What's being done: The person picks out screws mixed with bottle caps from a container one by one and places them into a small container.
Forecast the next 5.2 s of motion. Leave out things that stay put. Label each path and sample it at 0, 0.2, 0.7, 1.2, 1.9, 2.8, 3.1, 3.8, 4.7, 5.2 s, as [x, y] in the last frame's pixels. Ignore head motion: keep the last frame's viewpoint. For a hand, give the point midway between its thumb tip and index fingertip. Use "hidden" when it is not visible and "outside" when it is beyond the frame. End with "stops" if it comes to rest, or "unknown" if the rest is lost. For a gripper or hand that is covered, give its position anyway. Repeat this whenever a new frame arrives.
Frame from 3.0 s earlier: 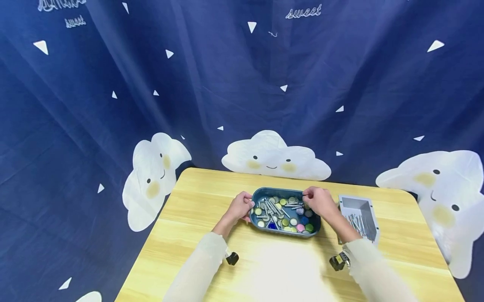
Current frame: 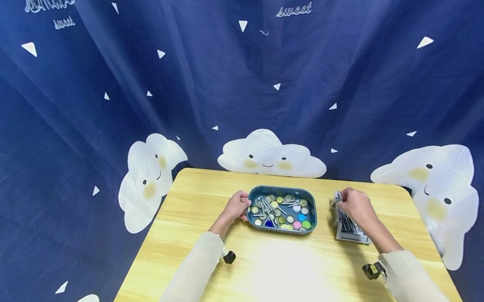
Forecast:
silver screw: [335, 201] [344, 204] [344, 214] hidden hidden hidden hidden hidden hidden hidden
silver screw: [282, 211] [282, 211] [282, 211] [282, 211] [282, 211] [280, 209] [280, 209] [285, 204] [342, 204] [344, 216]
right hand: [342, 203] [348, 212] [350, 223] [350, 221] [329, 196] [280, 206] [279, 210] [288, 207] [347, 213] [351, 221]

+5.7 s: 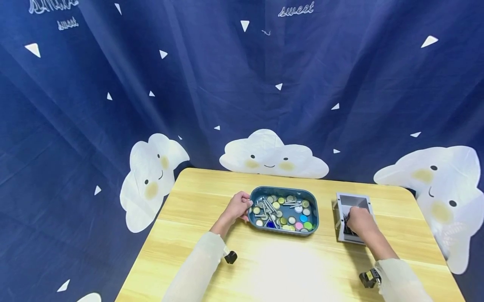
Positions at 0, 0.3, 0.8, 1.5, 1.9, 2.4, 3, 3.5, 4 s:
silver screw: [290, 204] [290, 204] [290, 204] [290, 204] [289, 203] [286, 203] [297, 198] [329, 201] [348, 207]
right hand: [354, 223] [353, 215] [323, 196] [292, 206] [291, 208] [292, 209] [302, 206] [329, 204] [351, 213]

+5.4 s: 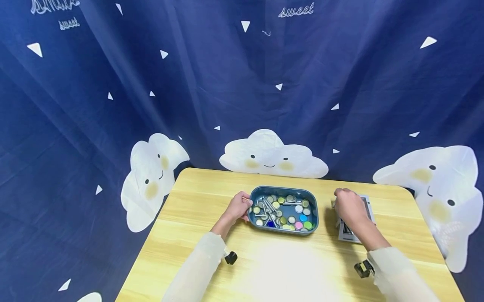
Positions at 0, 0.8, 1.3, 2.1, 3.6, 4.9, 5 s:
silver screw: [290, 204] [290, 204] [288, 203] [285, 201] [321, 192] [346, 216] [346, 217]
right hand: [339, 199] [294, 202] [291, 203] [290, 205] [328, 196] [354, 220] [354, 219]

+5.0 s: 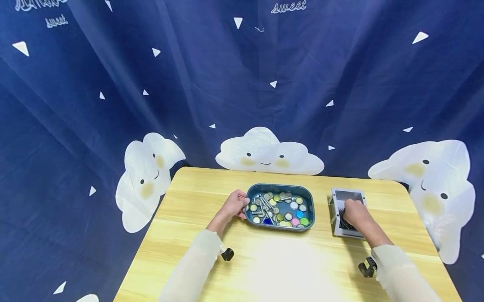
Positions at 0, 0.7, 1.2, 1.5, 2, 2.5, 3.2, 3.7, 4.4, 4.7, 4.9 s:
silver screw: [286, 199] [286, 199] [286, 199] [286, 199] [283, 198] [280, 196] [296, 196] [330, 196] [342, 210] hidden hidden
right hand: [350, 215] [335, 196] [304, 192] [292, 195] [283, 200] [283, 200] [301, 196] [334, 199] [348, 212] [350, 212] [348, 208]

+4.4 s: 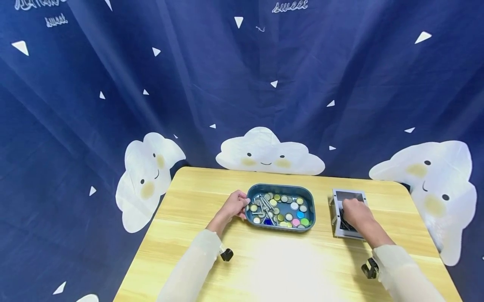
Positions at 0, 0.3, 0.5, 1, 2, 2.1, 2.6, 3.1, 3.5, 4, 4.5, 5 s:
silver screw: [270, 217] [270, 217] [270, 217] [270, 217] [270, 217] [270, 217] [267, 213] [274, 205] [305, 193] [341, 201] [342, 213] hidden
right hand: [349, 213] [351, 213] [349, 209] [318, 193] [268, 214] [268, 215] [269, 212] [278, 207] [307, 199] [345, 209] [350, 217] [348, 210]

